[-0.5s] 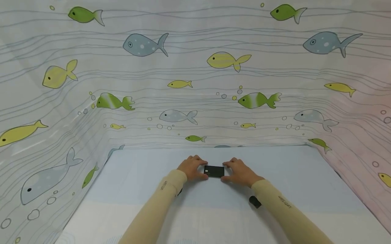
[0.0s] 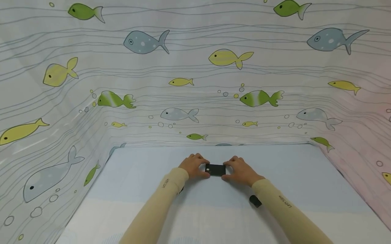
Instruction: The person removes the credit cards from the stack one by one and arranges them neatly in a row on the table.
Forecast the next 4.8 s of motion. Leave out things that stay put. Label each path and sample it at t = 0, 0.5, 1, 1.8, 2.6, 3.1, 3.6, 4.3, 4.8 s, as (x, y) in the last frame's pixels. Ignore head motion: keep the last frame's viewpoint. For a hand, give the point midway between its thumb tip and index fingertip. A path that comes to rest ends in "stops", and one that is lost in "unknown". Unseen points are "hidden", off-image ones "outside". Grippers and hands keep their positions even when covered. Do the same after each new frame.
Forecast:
black credit card: (216, 170) (216, 170) (215, 170) (206, 174) (187, 184) (175, 187) (166, 194) (154, 198) (153, 199)
left hand: (206, 170) (207, 170) (206, 169) (198, 174) (178, 185) (167, 189) (157, 194) (145, 198) (144, 199)
right hand: (219, 172) (219, 173) (219, 172) (210, 179) (191, 187) (179, 191) (168, 197) (156, 200) (155, 200)

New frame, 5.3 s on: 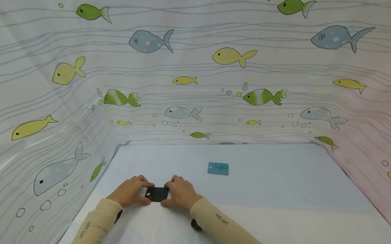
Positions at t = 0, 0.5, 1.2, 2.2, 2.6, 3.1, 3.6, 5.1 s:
blue VIP card: (218, 169) (218, 169) (218, 169) (218, 168) (218, 168) (218, 168) (219, 168) (208, 167)
left hand: (148, 197) (156, 186) (187, 172) (207, 169) (209, 169) (210, 169) (210, 168) (199, 167)
right hand: (159, 197) (167, 191) (196, 172) (222, 170) (221, 170) (221, 170) (221, 170) (212, 169)

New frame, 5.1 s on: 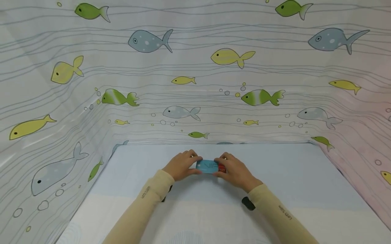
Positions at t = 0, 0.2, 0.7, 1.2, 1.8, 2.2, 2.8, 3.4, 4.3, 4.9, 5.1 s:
blue VIP card: (207, 167) (204, 167) (193, 176) (185, 185) (179, 193) stops
left hand: (198, 167) (194, 168) (183, 177) (175, 186) (170, 194) (170, 195) (170, 196) (172, 196) (171, 196) (175, 190) (177, 185)
right hand: (210, 168) (207, 170) (196, 179) (188, 188) (182, 196) (182, 197) (182, 197) (183, 197) (183, 197) (188, 189) (191, 186)

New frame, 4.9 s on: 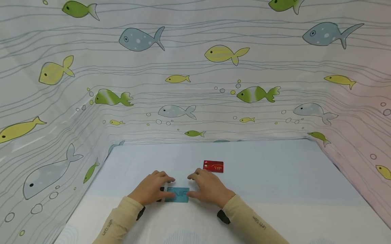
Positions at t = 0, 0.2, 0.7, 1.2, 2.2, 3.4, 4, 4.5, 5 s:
left hand: (171, 189) (173, 185) (180, 178) (189, 172) (201, 168) stops
right hand: (184, 188) (188, 185) (202, 176) (213, 170) (218, 170) (215, 169) stops

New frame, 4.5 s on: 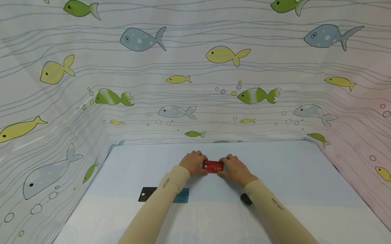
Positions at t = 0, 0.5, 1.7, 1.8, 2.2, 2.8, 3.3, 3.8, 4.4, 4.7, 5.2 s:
red VIP card: (213, 167) (213, 167) (215, 166) (215, 167) (215, 170) (212, 177) (210, 184) (209, 190) (207, 195) stops
left hand: (204, 167) (204, 167) (205, 168) (205, 168) (204, 172) (201, 180) (200, 186) (199, 191) (197, 196) stops
right hand: (216, 169) (215, 168) (217, 169) (218, 169) (218, 173) (215, 181) (215, 187) (213, 192) (210, 198) stops

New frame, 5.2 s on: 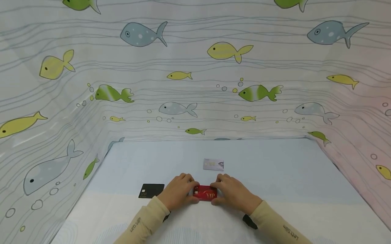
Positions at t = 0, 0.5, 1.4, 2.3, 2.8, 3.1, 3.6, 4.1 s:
left hand: (195, 194) (195, 194) (195, 194) (194, 194) (194, 194) (193, 189) (196, 175) (202, 165)
right hand: (208, 196) (208, 197) (208, 196) (208, 195) (207, 195) (210, 191) (218, 184) (223, 177)

